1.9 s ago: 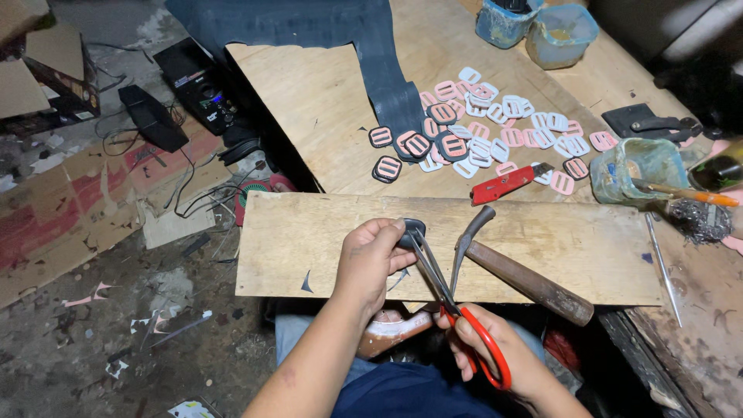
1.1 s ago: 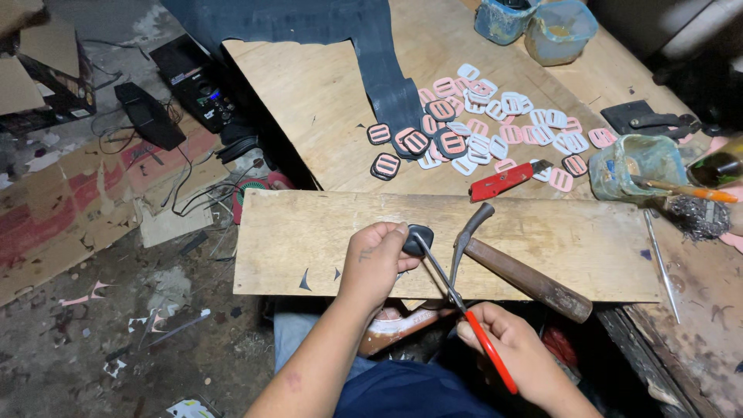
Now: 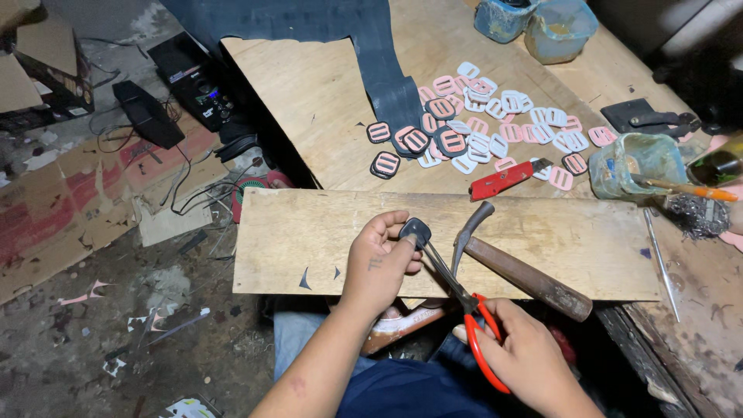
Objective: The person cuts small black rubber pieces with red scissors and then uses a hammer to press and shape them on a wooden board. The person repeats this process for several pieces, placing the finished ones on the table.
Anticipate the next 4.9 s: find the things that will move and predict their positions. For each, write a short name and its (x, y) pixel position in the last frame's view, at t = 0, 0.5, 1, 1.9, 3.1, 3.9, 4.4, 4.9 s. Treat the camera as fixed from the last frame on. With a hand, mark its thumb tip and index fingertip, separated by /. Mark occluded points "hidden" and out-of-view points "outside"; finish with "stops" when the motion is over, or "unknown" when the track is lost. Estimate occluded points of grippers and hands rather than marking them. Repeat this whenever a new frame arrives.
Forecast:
red-handled scissors: (467, 303) (464, 302) (461, 301) (552, 206) stops
black rubber-covered pink buckle: (414, 233) (417, 236) (415, 238) (418, 237) (441, 273) (444, 267) (437, 265) (437, 278)
left hand: (413, 239)/(409, 217) (415, 241)/(416, 225) (408, 238)/(409, 227) (416, 240)/(413, 224) (442, 285)/(438, 253) (428, 270)/(439, 262) (435, 279)/(436, 255) (438, 289)/(439, 264)
right hand: (467, 331)/(482, 312) (461, 328)/(473, 316) (463, 328)/(473, 314) (551, 230)/(573, 216) (459, 289)/(452, 278) (463, 269)/(463, 260) (450, 280)/(459, 267) (456, 293)/(448, 274)

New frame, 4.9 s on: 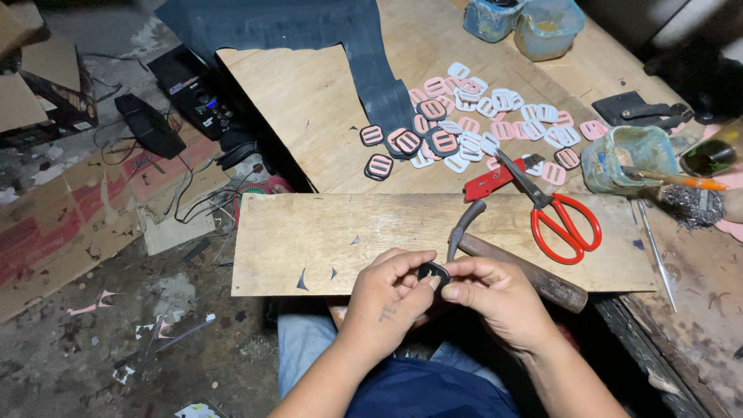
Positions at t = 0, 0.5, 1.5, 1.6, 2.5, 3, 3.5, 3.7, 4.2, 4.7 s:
wooden-handled hammer: (509, 261) (497, 258) (458, 262) (467, 257) (488, 275) (496, 301) (473, 332) (479, 339) (489, 276) (446, 250)
black rubber-covered pink buckle: (433, 276) (410, 248) (406, 248) (408, 249) (407, 241) (433, 261) (437, 278) (438, 282) (414, 253) (409, 252)
left hand: (433, 287)/(434, 262) (400, 270)/(409, 252) (403, 263)/(399, 231) (405, 263)/(401, 229) (397, 243)/(399, 224) (423, 264)/(427, 251) (420, 273)/(424, 275) (421, 281)/(424, 282) (413, 276)/(417, 262) (408, 271)/(401, 240)
right hand: (452, 290)/(444, 272) (482, 272)/(498, 241) (459, 286)/(454, 248) (467, 278)/(466, 258) (492, 296)/(497, 262) (468, 307)/(465, 287) (448, 330)/(451, 304) (446, 332)/(453, 311) (479, 286)/(489, 253) (437, 266)/(430, 238)

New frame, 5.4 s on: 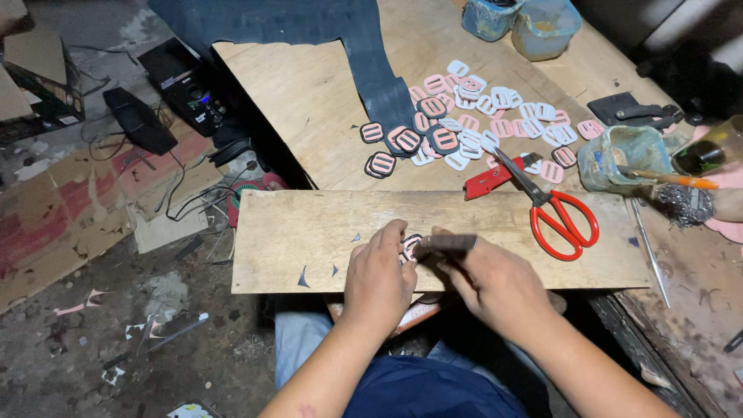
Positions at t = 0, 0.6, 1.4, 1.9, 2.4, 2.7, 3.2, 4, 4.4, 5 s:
wooden-handled hammer: (455, 254) (477, 253) (475, 323) (481, 324) (472, 331) (494, 323) (485, 325) (473, 330) (489, 326) (503, 266)
black rubber-covered pink buckle: (412, 247) (415, 249) (420, 262) (430, 264) (443, 286) (422, 273) (432, 288) (441, 284) (427, 259) (418, 254)
left hand: (409, 268)/(404, 225) (415, 271)/(406, 228) (415, 262)/(411, 245) (418, 268)/(422, 255) (424, 284)/(436, 273) (409, 272)/(422, 256) (423, 291)/(434, 278) (425, 287)/(434, 275) (417, 257)/(419, 242) (406, 274)/(412, 262)
right hand: (443, 270)/(435, 242) (469, 271)/(466, 234) (454, 319)/(453, 288) (468, 331)/(459, 296) (455, 341)/(448, 311) (475, 328)/(467, 310) (465, 333)/(455, 310) (452, 327)/(457, 306) (464, 326)/(466, 305) (485, 285)/(482, 257)

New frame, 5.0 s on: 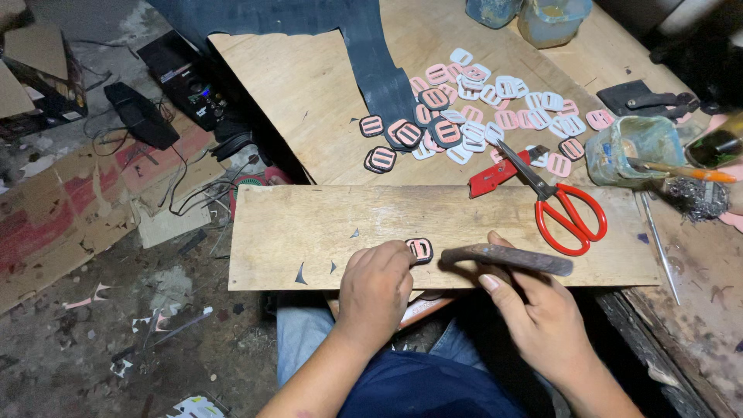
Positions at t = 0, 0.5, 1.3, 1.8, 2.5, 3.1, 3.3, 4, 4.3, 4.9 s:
wooden-handled hammer: (506, 264) (469, 243) (457, 236) (480, 264) (463, 265) (512, 280) (511, 311) (501, 324) (499, 313) (511, 334)
black rubber-covered pink buckle: (418, 251) (418, 249) (418, 250) (418, 248) (418, 247) (415, 239) (426, 259) (448, 279) (451, 288) (446, 267)
left hand: (406, 271)/(412, 259) (406, 281)/(413, 263) (412, 273)/(412, 259) (411, 269)/(409, 258) (409, 274)/(410, 261) (407, 241)/(412, 226) (423, 263)/(426, 239) (427, 284)/(446, 268) (433, 294)/(453, 276) (436, 281)/(443, 269)
right hand: (487, 283)/(485, 254) (451, 260)/(448, 233) (438, 252)/(435, 223) (463, 283)/(461, 251) (450, 285)/(443, 249) (492, 301)/(506, 278) (488, 315)/(487, 272) (480, 331)/(468, 288) (473, 322)/(468, 317) (483, 329)/(482, 308)

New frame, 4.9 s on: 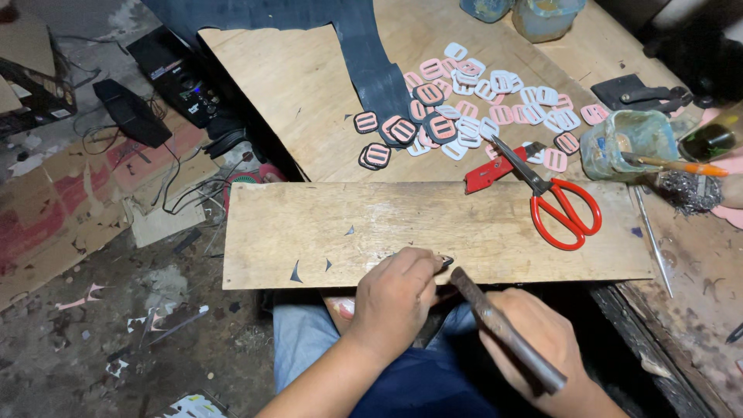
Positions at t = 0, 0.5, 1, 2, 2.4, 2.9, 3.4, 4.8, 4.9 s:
wooden-handled hammer: (506, 330) (473, 270) (458, 244) (520, 249) (513, 247) stops
black rubber-covered pink buckle: (442, 264) (422, 255) (422, 256) (428, 235) (443, 226) (500, 71) outside hidden hidden
left hand: (432, 278)/(439, 266) (421, 277)/(421, 265) (422, 277)/(422, 266) (412, 230)/(419, 227) (435, 223)/(435, 222) (429, 208)/(413, 192) (423, 219)/(410, 208) (404, 181)/(397, 174) (392, 168)/(383, 153)
right hand: (479, 325)/(478, 304) (459, 288)/(453, 257) (445, 260)/(441, 235) (467, 247)/(468, 224) (451, 233)/(446, 227) (508, 66)/(508, 66) outside unknown

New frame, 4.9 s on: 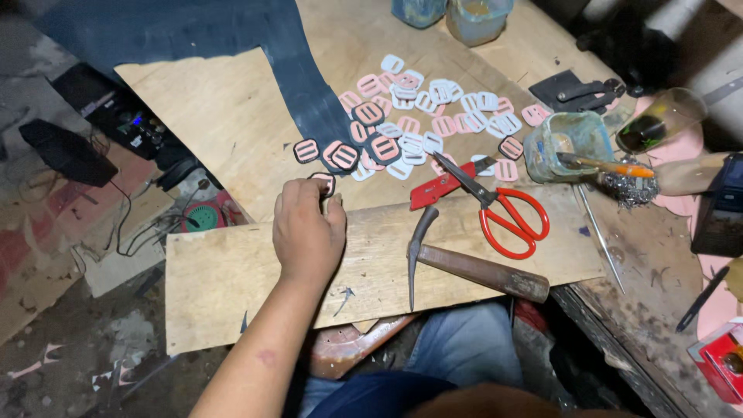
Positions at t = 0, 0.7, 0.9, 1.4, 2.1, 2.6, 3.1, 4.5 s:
red-handled scissors: (489, 200) (490, 197) (488, 195) (433, 321) (435, 329) (424, 327) stops
black rubber-covered pink buckle: (323, 185) (355, 214) (352, 243) (347, 250) (354, 263) (354, 263) (354, 265) (353, 274)
left hand: (337, 198)/(325, 184) (350, 222)/(350, 202) (350, 255)/(337, 220) (339, 260)/(334, 238) (336, 260)/(348, 249) (336, 262)/(348, 250) (335, 265)/(348, 254) (332, 263)/(347, 279)

